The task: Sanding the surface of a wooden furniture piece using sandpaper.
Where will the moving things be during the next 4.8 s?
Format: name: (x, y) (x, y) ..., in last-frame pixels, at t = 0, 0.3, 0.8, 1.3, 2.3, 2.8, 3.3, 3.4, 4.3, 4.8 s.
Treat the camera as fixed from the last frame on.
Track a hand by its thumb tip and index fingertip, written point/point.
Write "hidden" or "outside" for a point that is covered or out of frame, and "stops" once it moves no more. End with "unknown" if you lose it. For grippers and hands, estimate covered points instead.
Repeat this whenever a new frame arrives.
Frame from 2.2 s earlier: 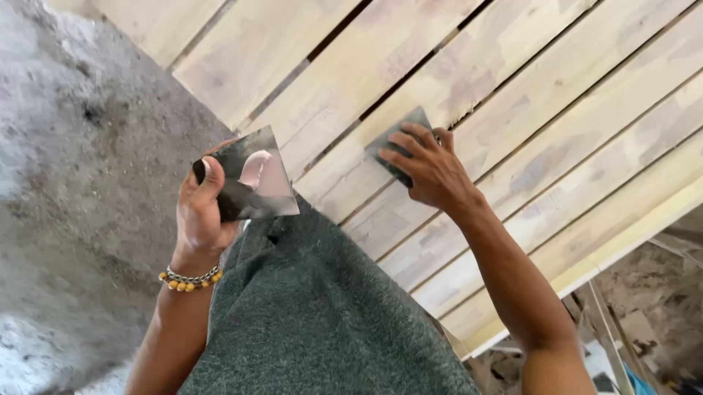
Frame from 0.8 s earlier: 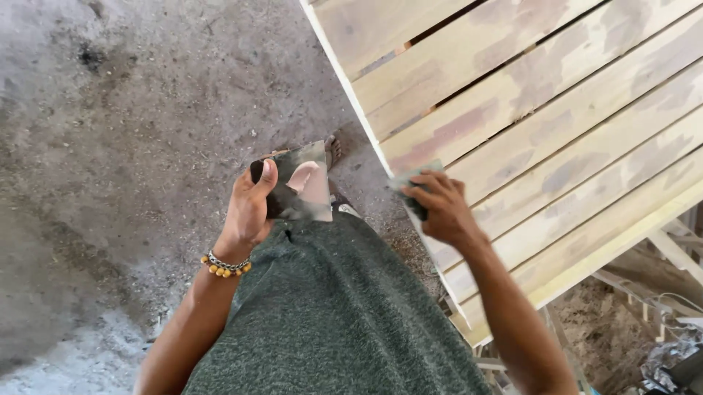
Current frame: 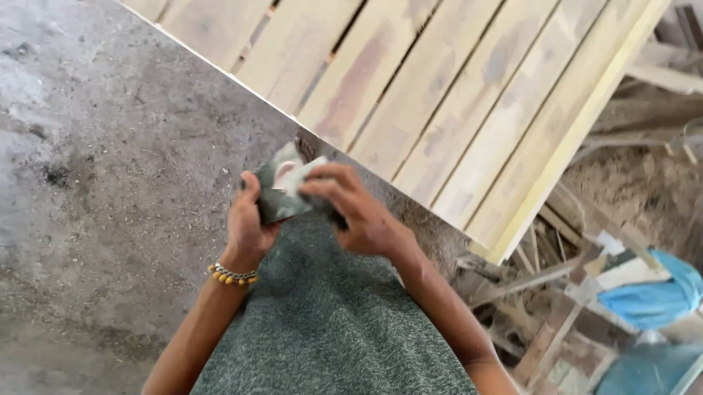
wide metal putty scraper: (279, 184) (343, 215) (377, 183) (380, 184) (461, 194) (481, 243) (559, 235) (566, 218) (587, 222) (530, 235)
smaller metal putty scraper: (315, 187) (396, 220) (442, 206) (506, 64) (489, 207) (499, 247) (554, 270) (608, 259) (629, 200) (604, 98)
left hand: (240, 169)/(277, 165) (317, 186)/(344, 191) (362, 158)/(373, 158) (354, 167)/(363, 162) (450, 175)/(460, 167) (481, 241)/(488, 218) (552, 233)/(550, 208) (564, 223)/(553, 194) (579, 217)/(573, 196) (524, 255)/(501, 230)
right hand: (333, 215)/(303, 189) (387, 256)/(385, 229) (450, 229)/(428, 213) (508, 90)/(496, 64) (475, 238)/(486, 221) (489, 272)/(496, 250) (561, 276)/(563, 268) (599, 271)/(605, 266) (628, 201)/(635, 219) (623, 101)/(603, 104)

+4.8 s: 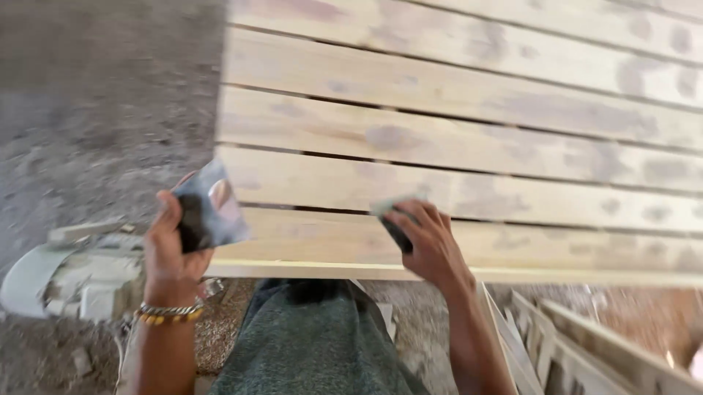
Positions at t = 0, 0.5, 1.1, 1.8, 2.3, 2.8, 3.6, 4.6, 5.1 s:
wide metal putty scraper: (209, 211) (340, 138) (444, 165) (434, 176) (383, 187) (418, 168) (403, 163) (429, 151) (435, 145)
smaller metal putty scraper: (398, 219) (502, 122) (533, 123) (581, 132) (645, 128) (484, 102) (482, 53) (506, 82) (492, 129)
left hand: (166, 189)/(200, 175) (315, 96)/(332, 106) (423, 139)/(428, 146) (417, 146)/(423, 153) (362, 163)/(375, 166) (396, 149)/(406, 150) (381, 146)/(389, 149) (401, 135)/(412, 137) (408, 123)/(422, 121)
right hand: (411, 250)/(389, 215) (507, 137)/(500, 106) (531, 148)/(525, 117) (587, 156)/(581, 123) (644, 147)/(638, 122) (493, 116)/(487, 97) (488, 71)/(479, 47) (516, 95)/(500, 71) (504, 155)/(483, 128)

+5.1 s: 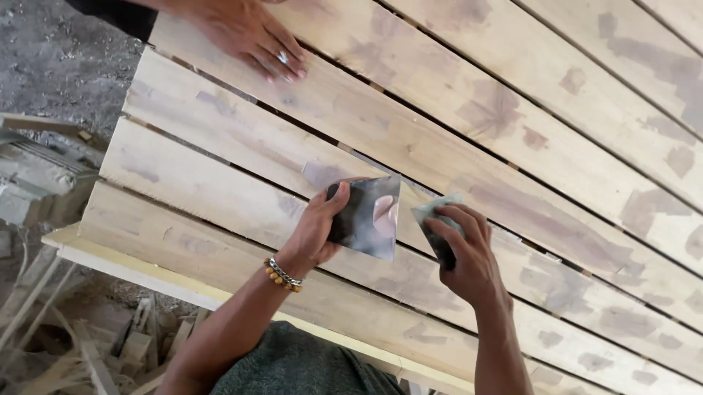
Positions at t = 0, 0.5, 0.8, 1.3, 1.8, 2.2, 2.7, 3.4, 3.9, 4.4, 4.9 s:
wide metal putty scraper: (365, 216) (266, 178) (243, 173) (259, 191) (306, 191) (334, 261) (348, 299) outside (245, 376) (256, 349) (238, 339)
smaller metal putty scraper: (438, 225) (372, 201) (351, 81) (357, 55) (348, 194) (400, 269) (372, 324) (431, 389) (368, 361) (341, 347) (362, 333)
left hand: (342, 181)/(365, 181) (228, 157)/(254, 149) (201, 152)/(234, 144) (226, 170)/(255, 165) (266, 172)/(295, 174) (300, 224)/(338, 220) (339, 296)/(354, 272) outside/(356, 373) outside/(225, 355) (229, 346)/(249, 317) (210, 339)/(234, 309)
right hand: (442, 256)/(425, 222) (386, 230)/(351, 207) (371, 104)/(347, 68) (377, 72)/(353, 45) (369, 216)/(337, 183) (411, 296)/(382, 271) (379, 339)/(358, 326) (442, 387)/outside (373, 368)/(357, 353) (348, 357)/(347, 335) (370, 350)/(358, 326)

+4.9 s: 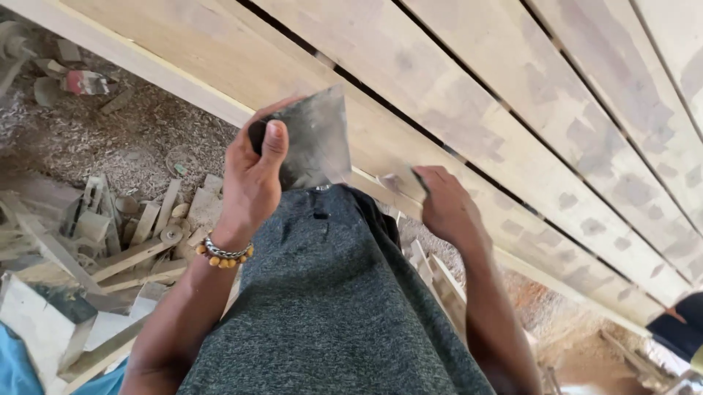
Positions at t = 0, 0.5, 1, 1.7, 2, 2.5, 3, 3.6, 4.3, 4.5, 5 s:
wide metal putty scraper: (310, 140) (313, 149) (308, 162) (304, 180) (351, 172) (402, 179) (341, 213) (315, 181) (209, 173) (221, 117) outside
smaller metal putty scraper: (418, 180) (390, 195) (397, 195) (400, 184) (443, 159) (471, 185) (447, 205) (353, 211) (308, 133) (300, 80) (323, 120)
left hand: (280, 126)/(298, 105) (286, 136)/(302, 115) (283, 145)/(295, 122) (272, 173)/(283, 152) (304, 159)/(334, 150) (354, 168)/(382, 149) (308, 208)/(322, 187) (306, 188)/(311, 157) (115, 139)/(179, 107) (168, 90)/(204, 74) outside
right hand: (427, 197)/(414, 172) (409, 220)/(392, 186) (427, 213)/(400, 189) (419, 193)/(392, 180) (458, 186)/(432, 156) (479, 193)/(464, 175) (468, 209)/(435, 192) (382, 233)/(341, 217) (328, 141)/(283, 127) (318, 125)/(276, 79) (320, 182)/(305, 107)

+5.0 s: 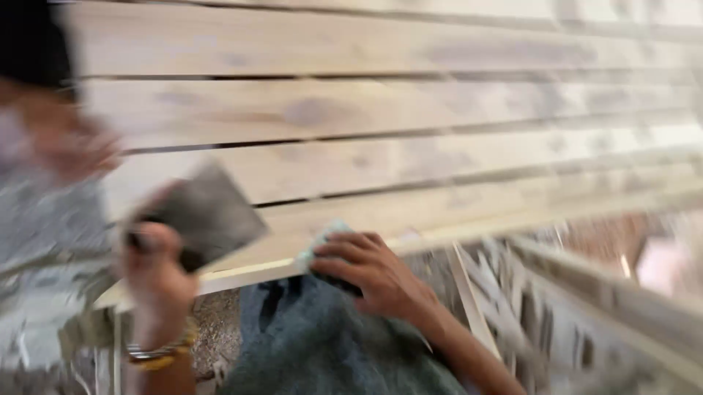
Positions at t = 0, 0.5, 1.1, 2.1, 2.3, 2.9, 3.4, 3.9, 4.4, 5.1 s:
wide metal putty scraper: (207, 217) (399, 200) (459, 217) (524, 143) (572, 141) (597, 102) (564, 163) (542, 155) (570, 171) (598, 153)
smaller metal putty scraper: (328, 256) (603, 189) (531, 65) (559, 160) (597, 142) (643, 128) (623, 91) (623, 91) (600, 186) (634, 176)
left hand: (187, 230)/(190, 201) (376, 181)/(384, 173) (442, 204)/(437, 200) (517, 137)/(517, 132) (562, 125)/(557, 123) (594, 99)/(582, 105) (560, 154)/(548, 152) (525, 149)/(525, 150) (555, 161)/(558, 165) (587, 138)/(585, 138)
right hand: (351, 288)/(314, 259) (600, 213)/(621, 180) (535, 84)/(529, 59) (567, 195)/(573, 166) (587, 169)/(599, 148) (649, 136)/(642, 118) (622, 103)/(618, 90) (625, 102)/(619, 86) (601, 215)/(601, 191) (638, 185)/(629, 167)

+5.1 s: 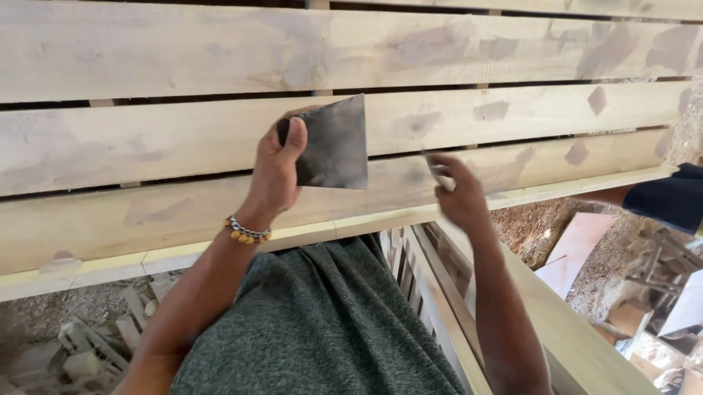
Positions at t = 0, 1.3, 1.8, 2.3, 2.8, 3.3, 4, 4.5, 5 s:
wide metal putty scraper: (331, 144) (419, 166) (429, 91) (417, 103) (403, 125) (385, 129) (457, 132) (475, 150) (464, 119)
smaller metal putty scraper: (435, 172) (463, 175) (506, 110) (506, 109) (515, 82) (512, 89) (495, 139) (552, 107) (537, 154)
left hand: (297, 119)/(321, 115) (416, 146)/(421, 138) (411, 69)/(407, 61) (395, 81)/(397, 74) (375, 108)/(387, 106) (354, 117)/(367, 111) (431, 111)/(445, 111) (451, 124)/(464, 123) (449, 103)/(463, 116)
right hand: (439, 186)/(431, 157) (456, 196)/(455, 164) (499, 136)/(498, 102) (495, 133)/(490, 106) (540, 90)/(509, 74) (541, 94)/(500, 89) (511, 160)/(495, 137) (540, 130)/(548, 90) (529, 149)/(541, 140)

